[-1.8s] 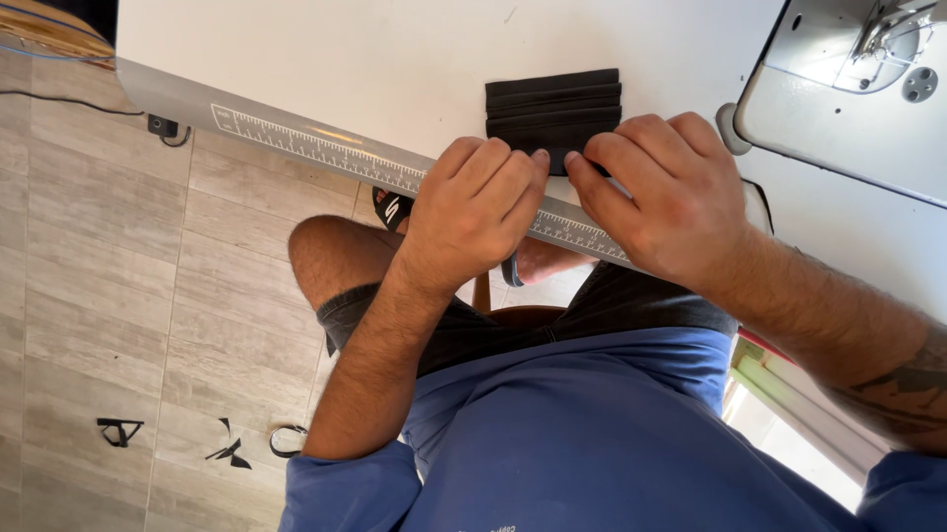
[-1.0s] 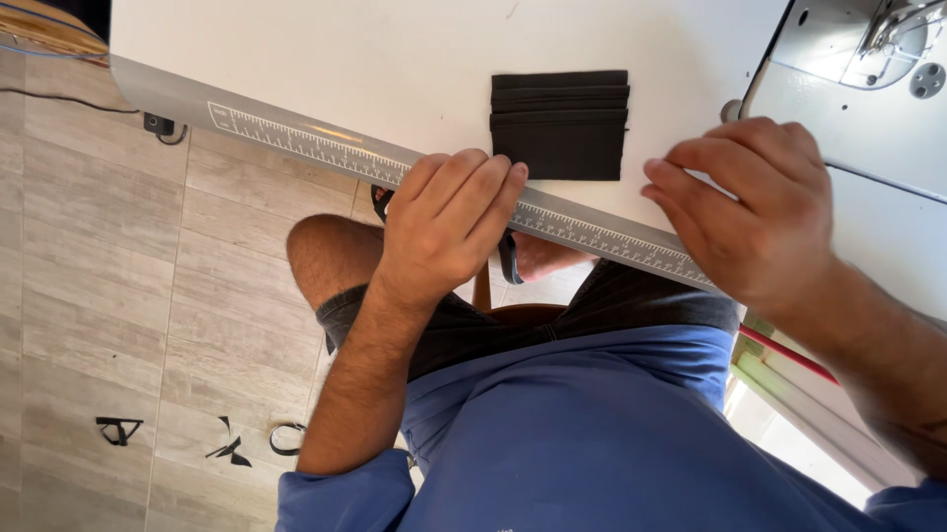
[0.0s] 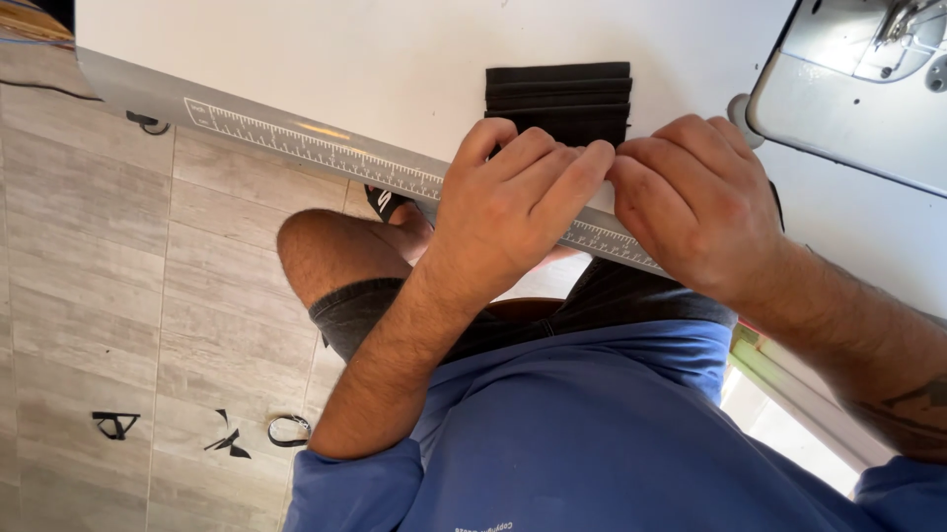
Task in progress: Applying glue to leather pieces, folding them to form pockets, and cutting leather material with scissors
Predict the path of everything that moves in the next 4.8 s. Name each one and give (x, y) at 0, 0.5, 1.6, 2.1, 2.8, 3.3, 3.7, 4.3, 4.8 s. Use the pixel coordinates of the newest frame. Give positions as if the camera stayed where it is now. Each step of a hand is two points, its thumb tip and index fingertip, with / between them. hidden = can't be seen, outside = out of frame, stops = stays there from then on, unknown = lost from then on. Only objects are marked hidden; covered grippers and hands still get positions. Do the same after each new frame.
black leather card pocket stack: (556, 118) (557, 123) (557, 123) (557, 123) (562, 119) (565, 119) (596, 124) stops
left hand: (580, 187)/(597, 147) (584, 184)/(595, 173) (543, 254)/(510, 195) (513, 111)/(518, 73) (525, 116)/(524, 81) (584, 123)/(584, 95) (608, 107)/(605, 105) stops
right hand: (626, 156)/(618, 168) (630, 208)/(626, 207) (628, 222)/(615, 204) (622, 127)/(640, 79) (615, 119)/(632, 79) (631, 80)/(631, 71) (633, 77)/(626, 74) (636, 78)/(633, 77) (642, 72)/(634, 72)

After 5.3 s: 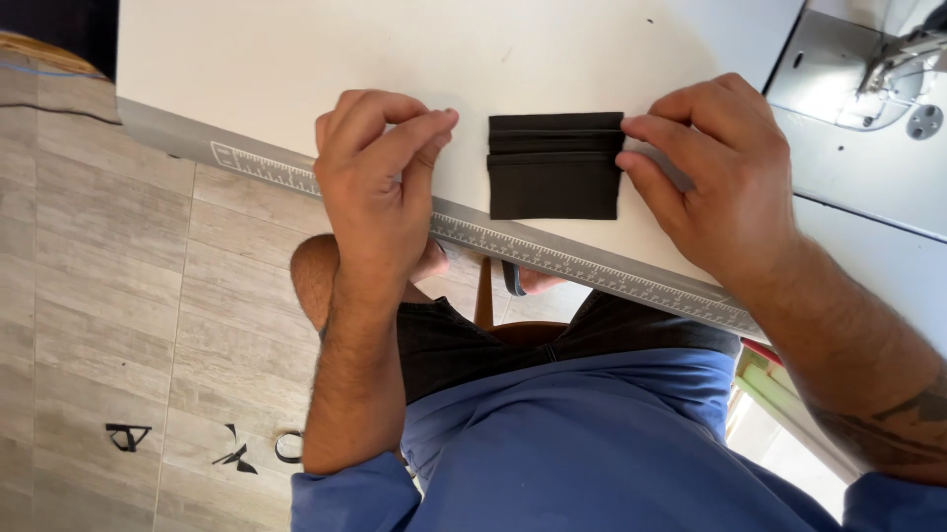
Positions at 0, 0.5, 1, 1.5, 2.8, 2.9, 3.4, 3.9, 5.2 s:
black leather card pocket stack: (555, 166) (553, 163) (554, 163) (560, 163) (560, 163) (564, 163) (556, 169) (565, 186) (565, 253)
left hand: (455, 120)/(462, 116) (493, 134)/(497, 133) (502, 148)/(500, 131) (498, 167)/(477, 115) (521, 153)/(510, 78) (526, 159)/(529, 85) (525, 173)/(526, 131) (511, 222)/(494, 157) (485, 257)/(467, 217)
right hand: (622, 136)/(629, 121) (611, 143)/(622, 125) (611, 142)/(624, 121) (693, 117)/(683, 114) (658, 93)/(652, 86) (668, 125)/(666, 106) (679, 231)/(691, 214) (626, 151)/(629, 150) (656, 217)/(647, 204)

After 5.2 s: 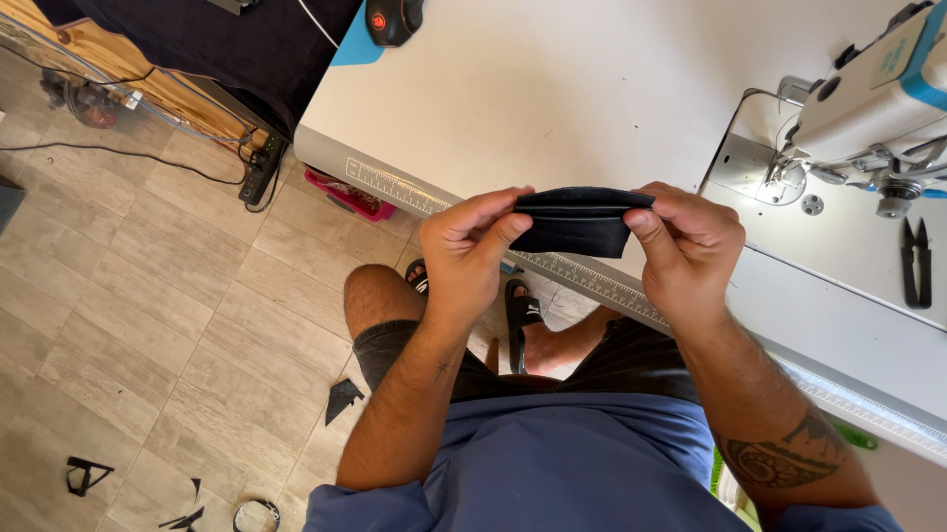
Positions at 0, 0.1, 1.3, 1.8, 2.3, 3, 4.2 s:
black leather card pocket stack: (576, 220) (577, 222) (529, 155) (523, 143) (518, 143) (498, 143) (498, 143)
left hand: (527, 218)/(520, 192) (527, 221)/(521, 194) (494, 132)/(493, 128) (533, 151)/(523, 99) (570, 184)/(560, 98) (538, 198)/(539, 174) (337, 349)/(348, 342)
right hand: (631, 210)/(627, 205) (631, 213)/(625, 207) (567, 137)/(566, 143) (634, 229)/(642, 210) (691, 259)/(703, 244) (683, 265)/(701, 242) (629, 248)/(621, 222)

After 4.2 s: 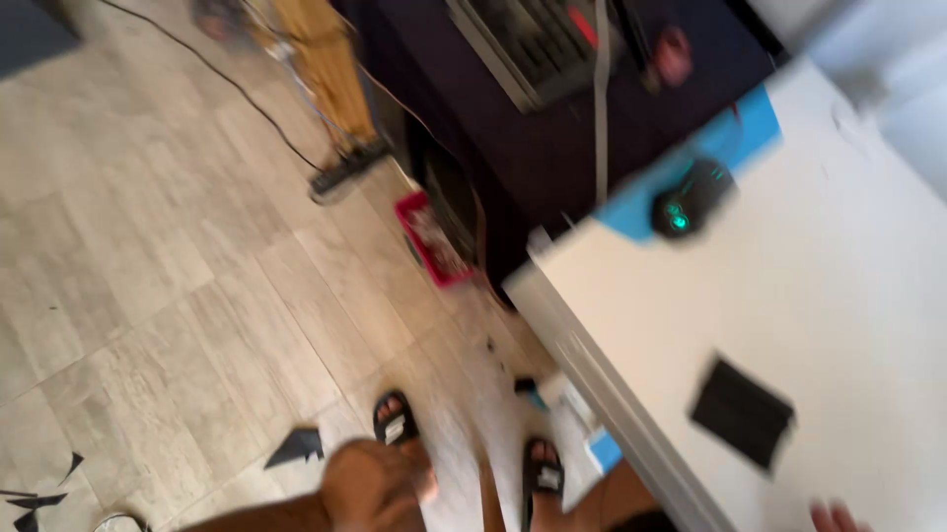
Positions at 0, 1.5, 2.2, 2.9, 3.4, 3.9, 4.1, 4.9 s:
left hand: (422, 499)/(426, 481) outside outside outside outside outside outside unknown

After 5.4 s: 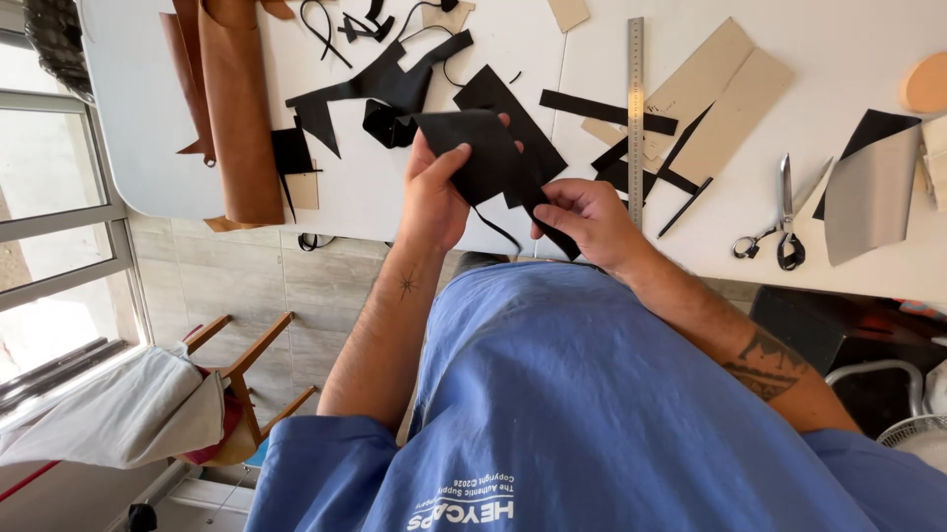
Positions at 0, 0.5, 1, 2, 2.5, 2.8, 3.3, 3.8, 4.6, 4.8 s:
long curled black leather offcut: (466, 148) (493, 124) (487, 121) (500, 140) (472, 151) (453, 154) (435, 154) (421, 157) (434, 166) (435, 168)
small black leather rectangle: (611, 176) (611, 176) (611, 176) (611, 176) (591, 193) (568, 218) (509, 229) (468, 233) (490, 215) (490, 212)
left hand: (471, 150)/(456, 115) (507, 167)/(459, 101) (497, 157)/(448, 94) (541, 222)/(504, 189) (490, 218)/(442, 190) (454, 211)/(408, 185) (410, 189)/(377, 151) (390, 199)/(375, 171) (454, 222)/(461, 206) (454, 217)/(460, 191)
right hand: (531, 212)/(525, 211) (554, 207)/(549, 210) (561, 204)/(550, 198) (603, 256)/(604, 249) (585, 230)/(583, 201) (576, 218)/(572, 191) (504, 219)/(507, 209) (464, 223)/(469, 225) (500, 215)/(498, 208) (492, 258)/(482, 241)

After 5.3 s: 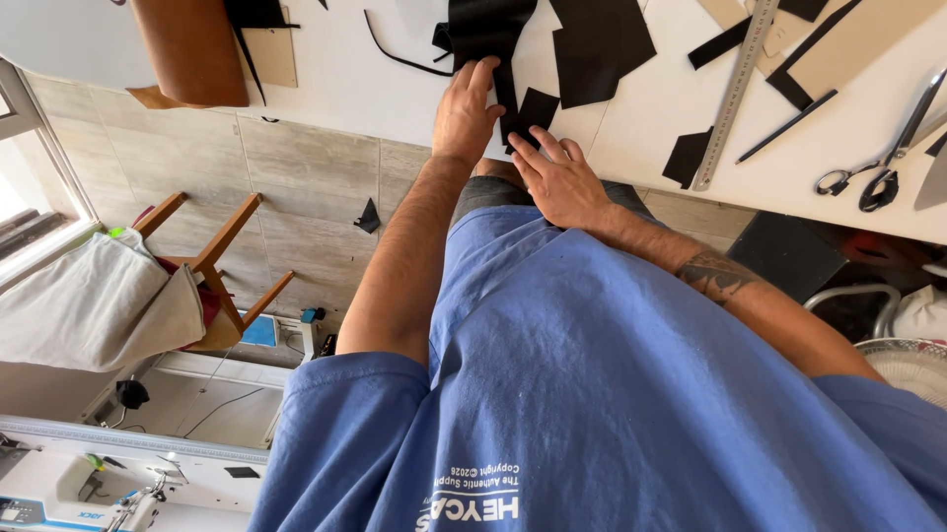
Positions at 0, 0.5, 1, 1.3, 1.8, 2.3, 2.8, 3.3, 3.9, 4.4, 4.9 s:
long curled black leather offcut: (488, 27) (496, 32) (489, 38) (489, 38) (489, 38) (489, 38) (489, 38) (491, 18) (543, 46) (584, 92) (629, 134)
large metal scissors: (888, 158) (888, 158) (888, 158) (888, 158) (888, 158) (888, 158) (888, 158) (888, 158) (897, 154) (904, 170) (732, 238)
left hand: (498, 114)/(497, 64) (504, 115)/(501, 55) (485, 116)/(496, 59) (476, 113)/(481, 85) (481, 121)/(487, 94) (485, 127)/(494, 96) (503, 105)/(490, 79) (503, 86)/(488, 81) (527, 143)/(512, 76) (578, 176)/(579, 107) (628, 212)/(643, 124)
right hand: (528, 176)/(515, 154) (555, 147)/(538, 125) (548, 150)/(528, 129) (543, 151)/(524, 129) (543, 150)/(524, 130) (541, 149)/(522, 130) (561, 170)/(551, 147) (833, 174)/(882, 159) (830, 184)/(901, 178) (869, 205)/(902, 179) (724, 290)/(728, 252)

